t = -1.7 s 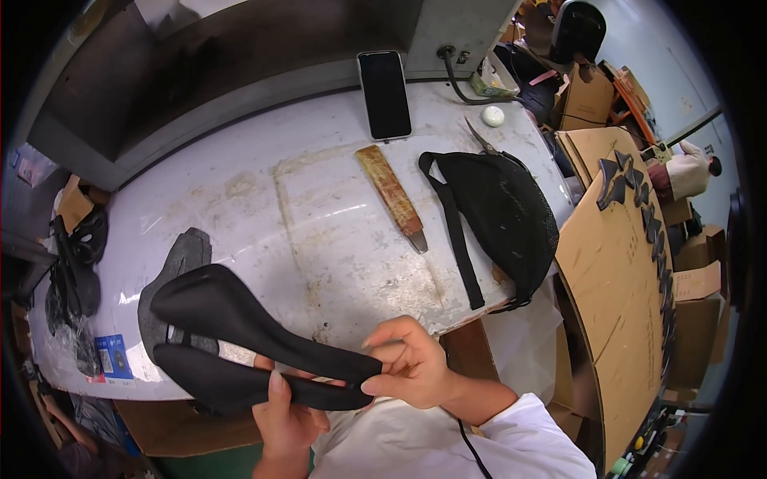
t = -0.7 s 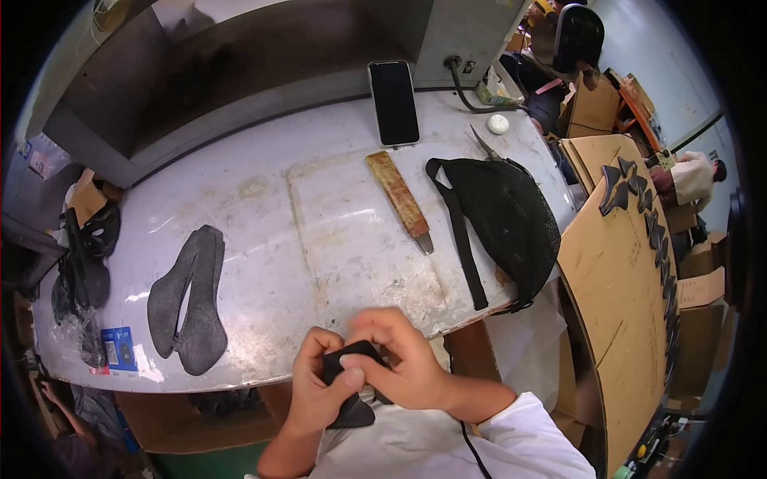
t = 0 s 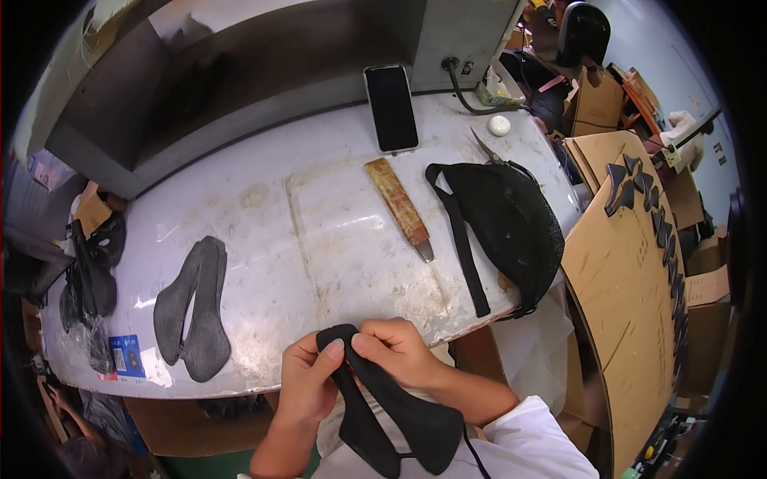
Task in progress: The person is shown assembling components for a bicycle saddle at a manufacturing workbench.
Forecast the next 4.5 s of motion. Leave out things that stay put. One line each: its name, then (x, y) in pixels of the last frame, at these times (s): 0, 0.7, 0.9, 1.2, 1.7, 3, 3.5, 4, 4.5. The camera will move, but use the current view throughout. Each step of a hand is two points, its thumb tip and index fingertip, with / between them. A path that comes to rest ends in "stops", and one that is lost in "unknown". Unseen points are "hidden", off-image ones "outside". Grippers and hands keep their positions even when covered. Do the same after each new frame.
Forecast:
black covered bicycle saddle: (383, 405) (271, 58) stops
black covered bicycle saddle: hidden (209, 51) (209, 51) (209, 51) (184, 113) (329, 421) (335, 437) (340, 428) (336, 419)
left hand: (334, 344)/(348, 341) (212, 150)/(216, 123) (256, 162)/(261, 143) (255, 122)/(254, 105) (201, 194)/(189, 191) (336, 384)/(329, 369) (314, 383)/(311, 363) (310, 378)/(307, 360) (306, 380)/(301, 365)
right hand: (361, 336)/(370, 356) (427, 314)/(417, 323) (416, 318)/(414, 324) (410, 320)/(416, 325) (405, 316)/(410, 321) (336, 355)/(346, 367) (325, 366)/(340, 375) (330, 398)/(351, 406) (341, 424)/(357, 424)

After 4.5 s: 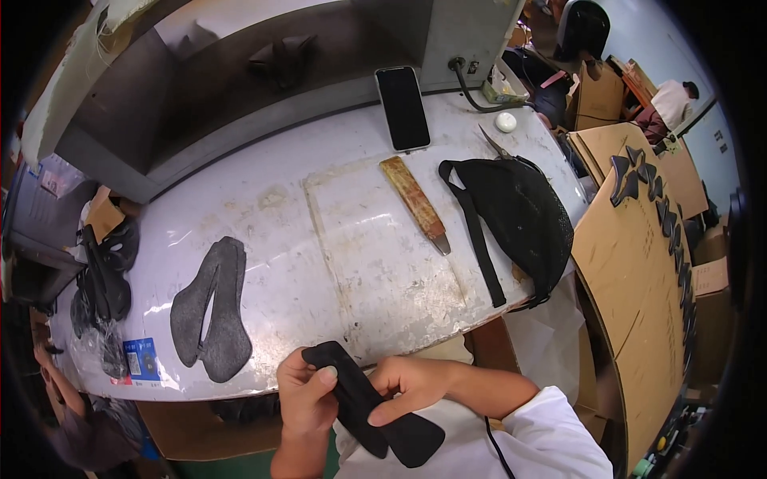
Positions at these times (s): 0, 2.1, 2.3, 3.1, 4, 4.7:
black covered bicycle saddle: (369, 407) (361, 418) (366, 411) (338, 389) (292, 362) (325, 409)
left hand: (333, 373)/(328, 358) (350, 366)/(362, 388) (371, 386)/(374, 390) (326, 357)/(327, 355) (357, 394)/(344, 368) (356, 405)/(350, 391)
right hand: (369, 416)/(383, 416) (380, 356)/(365, 355) (374, 358)/(361, 350) (374, 377)/(339, 352) (377, 341)/(378, 302) (366, 366)/(376, 366)

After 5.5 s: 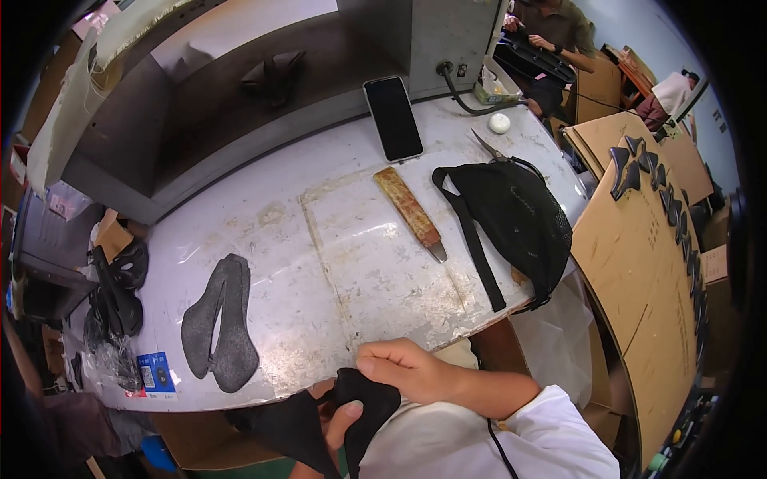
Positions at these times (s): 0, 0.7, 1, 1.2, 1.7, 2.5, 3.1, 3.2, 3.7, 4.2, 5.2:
black covered bicycle saddle: (321, 425) (338, 389) (330, 382) (323, 376) (316, 379) (372, 371) (405, 348) (404, 352) (399, 355) (385, 391) (384, 395)
left hand: (351, 402)/(352, 380) (343, 359)/(358, 359) (307, 355)/(325, 357) (288, 359)/(311, 359) (299, 350)/(311, 345) (348, 372)/(341, 371) (364, 361)/(360, 373) (360, 358)/(362, 369) (352, 370)/(353, 374) (338, 383)/(350, 394) (346, 373)/(360, 380)
right hand: (362, 364)/(373, 380) (390, 348)/(369, 340) (374, 331)/(348, 328) (361, 321)/(347, 315) (328, 364)/(315, 336) (404, 379)/(392, 329) (385, 385)/(377, 343) (384, 384)/(374, 348) (385, 380)/(375, 359) (384, 397)/(366, 344) (381, 385)/(369, 330)

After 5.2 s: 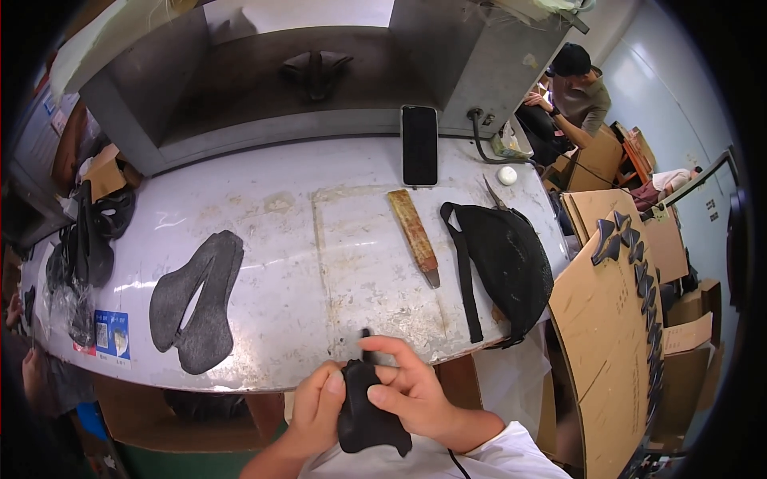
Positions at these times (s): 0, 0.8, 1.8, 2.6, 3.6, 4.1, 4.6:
black covered bicycle saddle: (372, 405) (375, 375) (394, 359) (281, 285) hidden hidden hidden
glossy black saddle shell: (606, 242) (606, 242) (606, 242) (606, 242) (606, 242) (617, 243) (550, 180)
left hand: (338, 378)/(347, 387) (343, 379)/(355, 378) (321, 365)/(339, 373) (292, 368)/(317, 381) (348, 360)/(346, 358) (363, 344)/(355, 342) (355, 352)/(351, 351)
right hand: (373, 394)/(366, 340) (379, 375)/(401, 304) (463, 306)/(409, 304) (346, 405)/(339, 366) (589, 315)/(586, 310) (603, 241)/(595, 245) (546, 256)/(546, 259)

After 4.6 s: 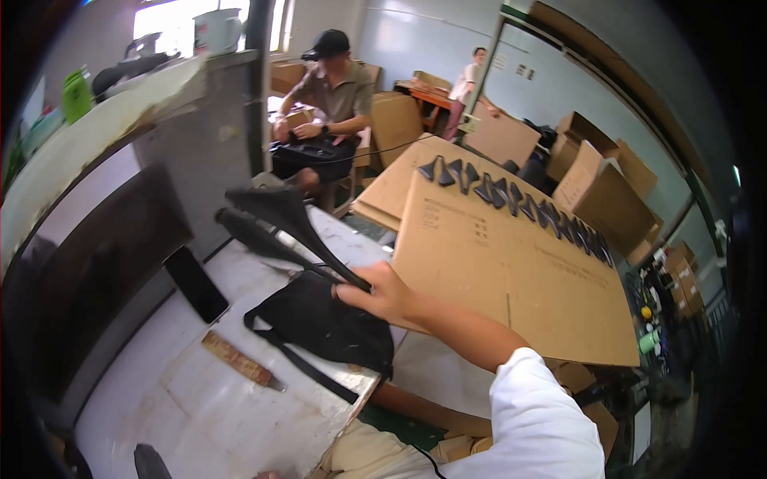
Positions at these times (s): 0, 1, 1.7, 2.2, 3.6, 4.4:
glossy black saddle shell: (285, 237) outside outside stops
dark saddle cover piece: (151, 463) outside outside outside hidden outside
left hand: (268, 478)/(268, 477) (152, 462)/(146, 466) (151, 462)/(149, 464) (144, 474)/(147, 476) unknown
right hand: (343, 294)/(349, 293) outside/(241, 467) outside (141, 463)/(145, 462) (154, 447)/(160, 443) outside

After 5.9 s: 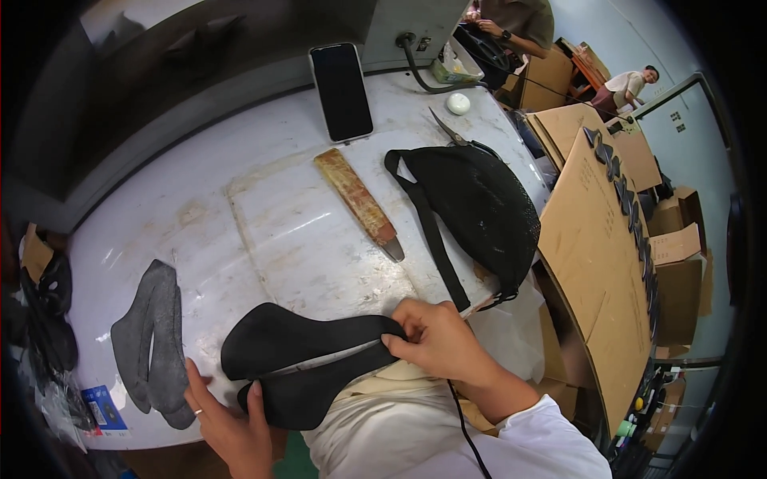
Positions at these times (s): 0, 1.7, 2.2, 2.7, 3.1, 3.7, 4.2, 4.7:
glossy black saddle shell: hidden (366, 457) (467, 414) (476, 421) (480, 427) (476, 395) (455, 377) (451, 383)
dark saddle cover piece: (306, 362) (388, 423) (444, 298) (484, 331) (486, 329) (437, 323) (405, 328) (390, 315)
left hand: (254, 398)/(198, 364) (258, 439)/(253, 433) (336, 421)/(341, 414) (345, 438)/(348, 431) (355, 440)/(358, 434) (357, 434)/(366, 417) (351, 439)/(359, 410) (356, 442)/(359, 414)
right hand: (391, 339)/(405, 335) (438, 413)/(430, 391) (370, 402)/(373, 399) (386, 428)/(387, 412) (412, 435)/(402, 433) (382, 426)/(371, 418) (379, 419)/(369, 402) (376, 429)/(384, 382)

